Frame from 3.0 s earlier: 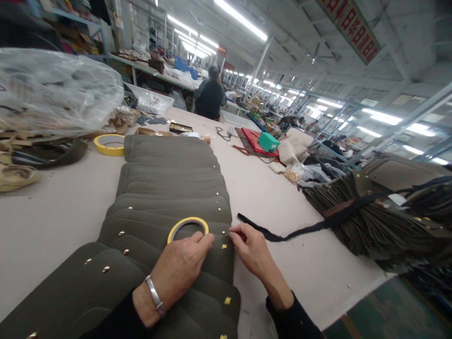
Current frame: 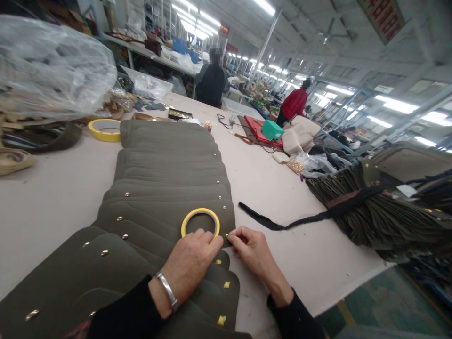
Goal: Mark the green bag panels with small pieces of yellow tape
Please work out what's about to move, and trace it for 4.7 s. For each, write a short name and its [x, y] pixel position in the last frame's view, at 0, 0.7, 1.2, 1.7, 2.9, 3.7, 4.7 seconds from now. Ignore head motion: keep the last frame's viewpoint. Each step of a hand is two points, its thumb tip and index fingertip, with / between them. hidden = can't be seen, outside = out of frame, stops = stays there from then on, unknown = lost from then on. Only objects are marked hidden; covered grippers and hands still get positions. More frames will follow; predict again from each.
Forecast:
left hand: [211, 247]/[215, 251] [207, 241]/[212, 245] [214, 240]/[214, 245] [218, 241]/[223, 218] [209, 243]/[213, 249] [205, 244]/[209, 249] [212, 238]/[218, 233]
right hand: [232, 237]/[230, 243] [235, 238]/[231, 238] [229, 239]/[226, 243] [228, 241]/[220, 235] [229, 225]/[227, 230] [228, 224]/[226, 227] [226, 239]/[219, 244]

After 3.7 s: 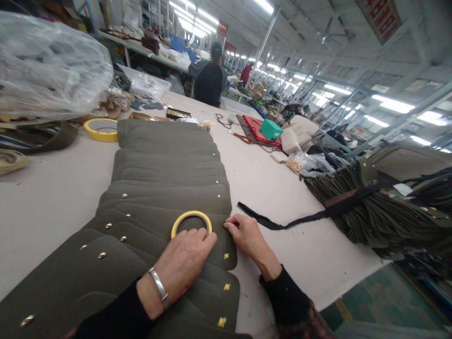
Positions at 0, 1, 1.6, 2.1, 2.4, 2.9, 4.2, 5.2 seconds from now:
left hand: [205, 244]/[209, 250] [212, 239]/[218, 234] [207, 242]/[211, 246] [206, 242]/[209, 246] [205, 238]/[209, 242] stops
right hand: [228, 224]/[225, 227] [225, 240]/[218, 245] [230, 222]/[229, 227] [226, 222]/[224, 221] [230, 226]/[226, 226] [225, 228]/[224, 232] [226, 216]/[226, 220] [224, 217]/[220, 217]

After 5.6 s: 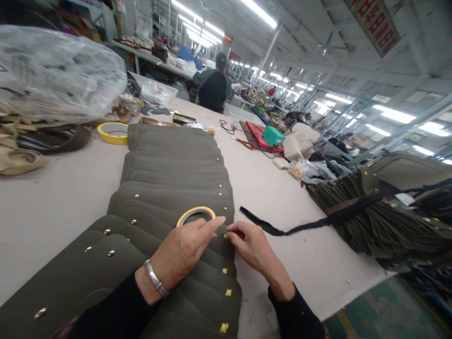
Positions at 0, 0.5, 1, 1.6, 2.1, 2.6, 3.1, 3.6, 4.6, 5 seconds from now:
left hand: [214, 236]/[221, 225] [217, 237]/[220, 221] [214, 241]/[221, 238] [215, 229]/[216, 230] [210, 227]/[213, 229] [209, 229]/[212, 231] [211, 229]/[214, 230] [215, 232]/[220, 231] [216, 234]/[218, 237] [213, 231]/[214, 236]
right hand: [230, 235]/[226, 234] [226, 238]/[216, 235] [227, 241]/[221, 245] [234, 217]/[234, 219] [229, 216]/[229, 219] [228, 237]/[224, 242] [232, 238]/[228, 240] [226, 239]/[224, 245] [229, 235]/[223, 238] [230, 217]/[229, 221]

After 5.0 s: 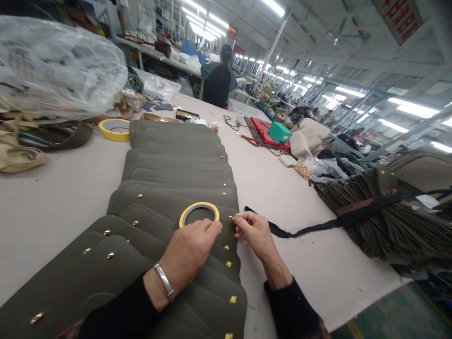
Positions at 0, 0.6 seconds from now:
right hand: [234, 218]/[233, 221] [235, 215]/[235, 210]

